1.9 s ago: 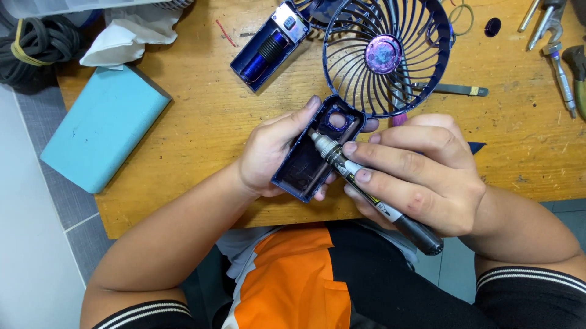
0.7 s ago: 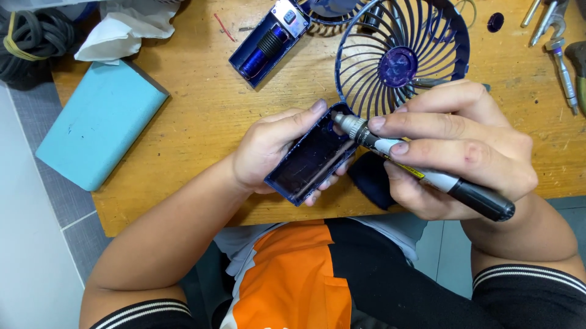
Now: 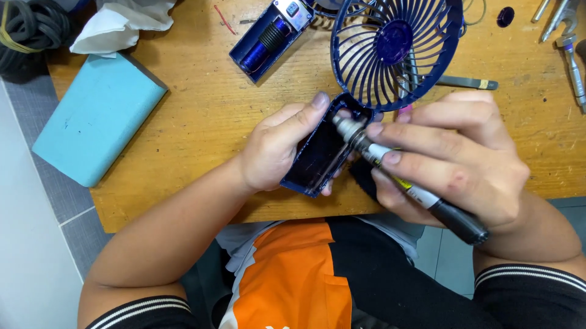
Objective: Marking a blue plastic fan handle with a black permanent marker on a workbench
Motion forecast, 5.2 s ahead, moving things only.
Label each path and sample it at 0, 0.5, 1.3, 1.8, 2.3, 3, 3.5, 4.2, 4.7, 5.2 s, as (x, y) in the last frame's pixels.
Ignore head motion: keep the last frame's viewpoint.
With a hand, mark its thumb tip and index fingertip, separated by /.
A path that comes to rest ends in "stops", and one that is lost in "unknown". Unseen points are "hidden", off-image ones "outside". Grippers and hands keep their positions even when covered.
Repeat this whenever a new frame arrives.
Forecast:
blue fan casing half with grille and hollow handle: (371, 82) (353, 66) (341, 62) (331, 64) (320, 35) (324, 40) (326, 39) (346, 48) (346, 51) (347, 53)
black permanent marker: (409, 181) (466, 173) (380, 209) (387, 207) (547, 87) outside (512, 100) (419, 141) (410, 150) (405, 157)
left hand: (325, 97)/(349, 134) (303, 79)/(370, 94) (301, 84)/(353, 100) (298, 88)/(340, 116) (289, 73)/(353, 64) (318, 93)/(343, 98) (283, 74)/(341, 82) (311, 81)/(354, 108) (314, 87)/(352, 110) (313, 90)/(350, 104)
right hand: (374, 172)/(385, 157) (425, 176)/(462, 146) (353, 206)/(352, 194) (355, 202)/(355, 191) (559, 99)/(545, 60) outside (496, 109)/(494, 73) (383, 148)/(395, 117) (371, 156)/(387, 122) (367, 157)/(380, 134)

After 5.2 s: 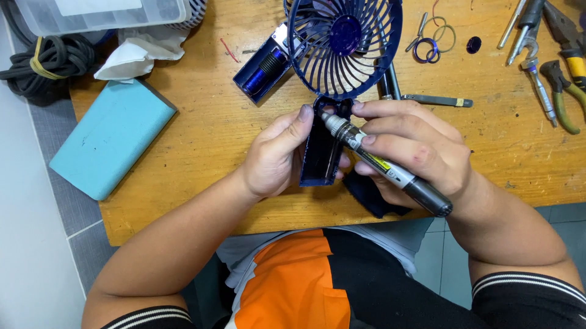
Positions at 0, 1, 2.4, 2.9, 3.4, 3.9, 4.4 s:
blue fan casing half with grille and hollow handle: (336, 78) (337, 77) (328, 89) (332, 89) (329, 87) (343, 90) (340, 99)
black permanent marker: (386, 164) (410, 174) (383, 149) (396, 155) (406, 159) (499, 97) (435, 74)
left hand: (307, 109)/(340, 122) (304, 106)/(335, 115) (304, 110)/(354, 124) (308, 113)/(347, 126) (310, 120)/(344, 128) (309, 115)/(354, 123) (321, 111)/(336, 133)
right hand: (355, 165)/(364, 144) (378, 172)/(386, 150) (357, 153)/(369, 124) (367, 154)/(379, 126) (370, 156)/(386, 129) (470, 103)/(493, 63) (415, 88)/(422, 50)

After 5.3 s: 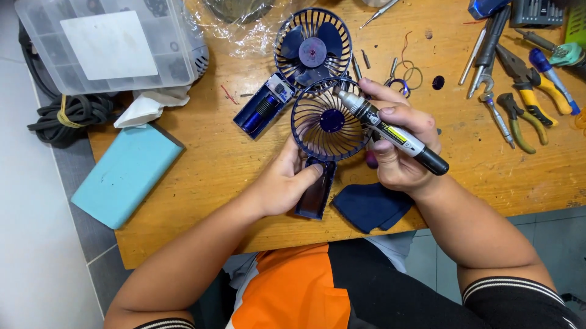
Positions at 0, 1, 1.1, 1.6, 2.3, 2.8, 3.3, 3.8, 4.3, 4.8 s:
blue fan casing half with grille and hollow handle: (326, 142) (325, 146) (325, 147) (322, 166) (322, 161) (322, 162) (319, 157) stops
black permanent marker: (392, 131) (410, 128) (409, 132) (388, 140) (374, 131) (370, 135) (367, 147) (360, 148) stops
left hand: (317, 166)/(321, 122) (311, 147)/(301, 113) (305, 150)/(297, 122) (304, 153)/(284, 150) (309, 154)/(318, 113) (304, 152)/(315, 129) (297, 144)/(301, 122) stops
right hand: (378, 142)/(381, 112) (392, 134)/(393, 109) (385, 134)/(390, 112) (364, 137)/(363, 115) (345, 135)/(345, 124) (338, 144)/(344, 135) (337, 155)/(344, 132) (330, 159)/(339, 138) (324, 153)/(334, 137) (328, 150)/(334, 136)

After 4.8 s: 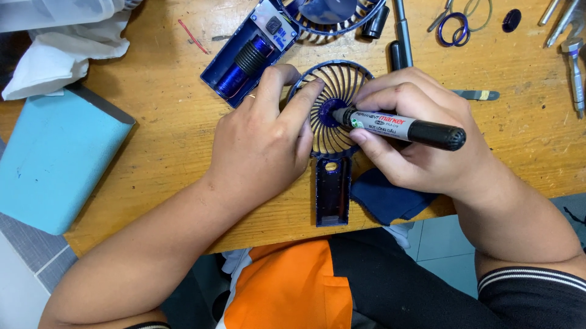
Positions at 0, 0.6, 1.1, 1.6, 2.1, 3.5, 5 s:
black permanent marker: (398, 127) (392, 130) (390, 126) (388, 127) (384, 141) (392, 129) (388, 127)
right hand: (352, 133)/(362, 110) (344, 138)/(358, 113) (341, 135)/(358, 107) (340, 135)/(355, 106) (340, 148)/(354, 125) (344, 137)/(362, 119) (344, 129)/(359, 107)

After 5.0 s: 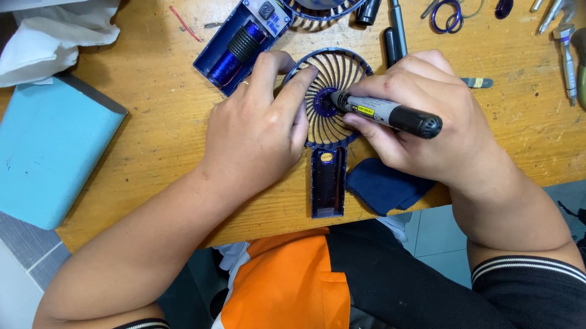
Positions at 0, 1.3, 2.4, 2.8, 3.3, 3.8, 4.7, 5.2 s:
black permanent marker: (385, 112) (395, 112) (376, 141) (377, 145) (378, 134) (392, 120) (390, 125) (392, 109)
right hand: (340, 116)/(355, 93) (343, 122)/(367, 106) (338, 139)/(341, 118) (339, 144)/(342, 122) (342, 137)/(343, 112) (354, 136)/(349, 111) (347, 132)/(349, 114) (350, 126)/(348, 103)

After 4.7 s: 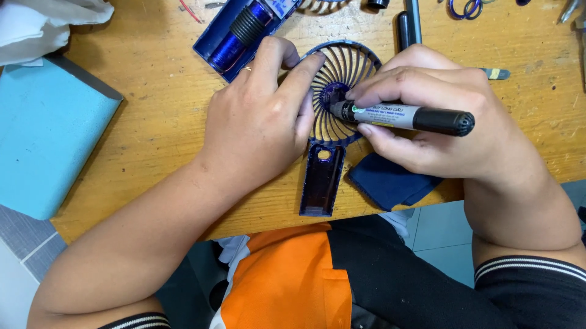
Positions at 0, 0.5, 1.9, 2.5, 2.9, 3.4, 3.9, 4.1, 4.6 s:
blue fan casing half with grille and hollow handle: (331, 122) (330, 122) (329, 121) (339, 115) (338, 119) (339, 119) (338, 119) (338, 117) (334, 103)
black permanent marker: (401, 116) (404, 99) (387, 130) (373, 136) (374, 141) (374, 137) (368, 145) (375, 135) (366, 140)
dark blue cloth: (392, 181) (392, 181) (392, 181) (392, 181) (392, 181) (392, 181) (507, 140) (510, 136) (505, 129)
black-handled brush with pink bristles: (403, 32) (403, 32) (403, 32) (403, 32) (403, 32) (403, 32) (403, 32) (403, 32) (393, 45)
grey tweezers with yellow band: (493, 73) (493, 73) (493, 73) (493, 73) (493, 73) (493, 73) (493, 73) (493, 73) (481, 68)
left hand: (306, 90)/(313, 58) (306, 89)/(313, 57) (301, 90)/(312, 55) (311, 92)/(305, 61) (310, 94)/(302, 71) (309, 99)/(289, 95) (306, 103)/(285, 103) (306, 104)/(280, 109) (292, 101)/(302, 62)
right hand: (354, 124)/(358, 103) (358, 117)/(357, 92) (344, 126)/(354, 106) (337, 127)/(360, 104) (339, 127)/(360, 111) (339, 126)/(358, 106) (334, 135)/(351, 115) (336, 123)/(360, 107) (327, 138)/(351, 112)

